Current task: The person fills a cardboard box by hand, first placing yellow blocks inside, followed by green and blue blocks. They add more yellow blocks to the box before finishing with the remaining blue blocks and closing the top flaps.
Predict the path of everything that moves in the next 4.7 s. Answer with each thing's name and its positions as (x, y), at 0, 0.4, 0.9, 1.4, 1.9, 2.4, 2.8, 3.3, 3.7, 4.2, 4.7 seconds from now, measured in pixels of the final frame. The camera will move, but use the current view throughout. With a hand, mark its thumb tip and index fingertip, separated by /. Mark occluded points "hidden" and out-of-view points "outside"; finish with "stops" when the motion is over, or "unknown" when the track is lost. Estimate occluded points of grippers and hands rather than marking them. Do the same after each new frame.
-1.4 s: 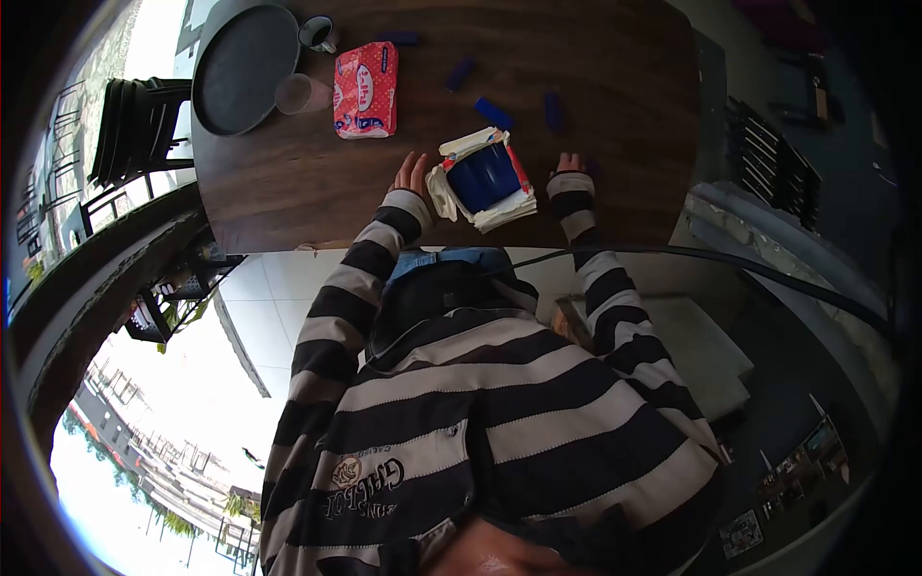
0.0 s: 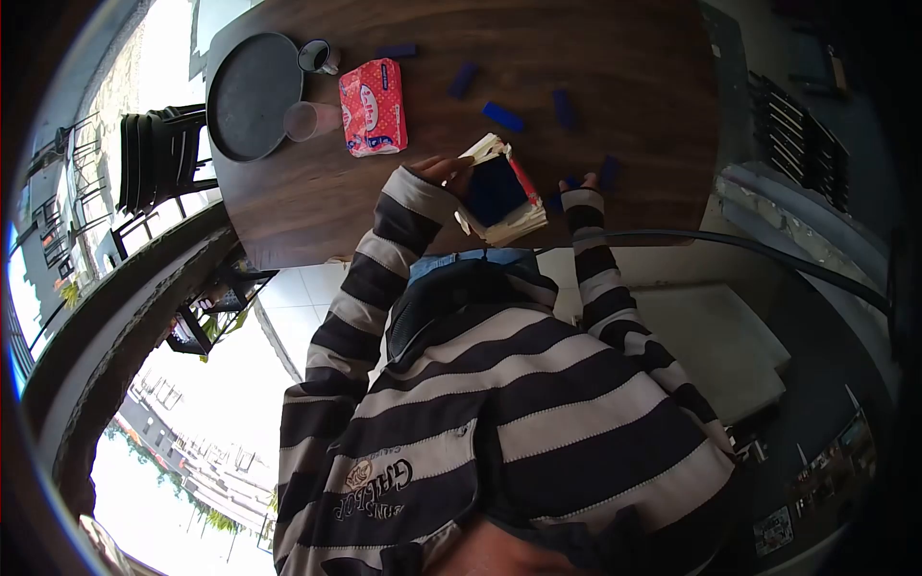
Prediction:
bright blue block: (572, 181) (524, 166) (477, 167) hidden hidden hidden hidden hidden hidden hidden hidden
bright blue block: (503, 117) (503, 117) (503, 117) (504, 116) (524, 200) (529, 184) hidden hidden hidden hidden hidden
dark purple-blue block: (608, 174) (608, 174) (608, 174) (608, 174) (608, 174) (608, 174) (608, 174) (608, 174) (617, 168) (582, 99) (521, 195)
left hand: (466, 171)/(467, 161) (469, 166)/(464, 165) (468, 162)/(462, 159) (487, 176)/(463, 143) (501, 186)/(487, 136) (484, 166)/(493, 145) (495, 164)/(491, 151) (495, 171)/(488, 151) (471, 99)/(454, 77) (452, 90)/(447, 69) (488, 230)/(504, 213)
right hand: (565, 180)/(586, 172) (545, 158)/(544, 127) (487, 178)/(486, 168) (518, 124)/(521, 107) (552, 224)/(550, 191) (526, 209)/(539, 179) (533, 180)/(545, 165) (526, 164)/(534, 143) (617, 166)/(645, 160) (578, 111)/(591, 100) (536, 215)/(531, 180)

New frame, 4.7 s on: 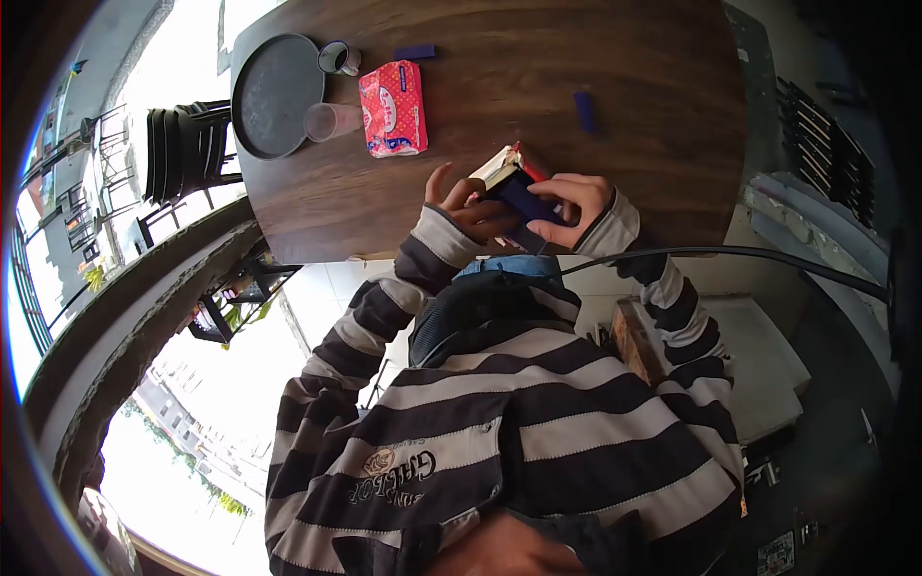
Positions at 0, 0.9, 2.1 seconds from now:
dark purple-blue block: (585, 111) (585, 111) (532, 197)
left hand: (497, 237)/(513, 219) (514, 223)/(510, 179) (510, 203)/(510, 168)
right hand: (543, 223)/(540, 187) (549, 176)/(546, 163) (567, 223)/(564, 202)

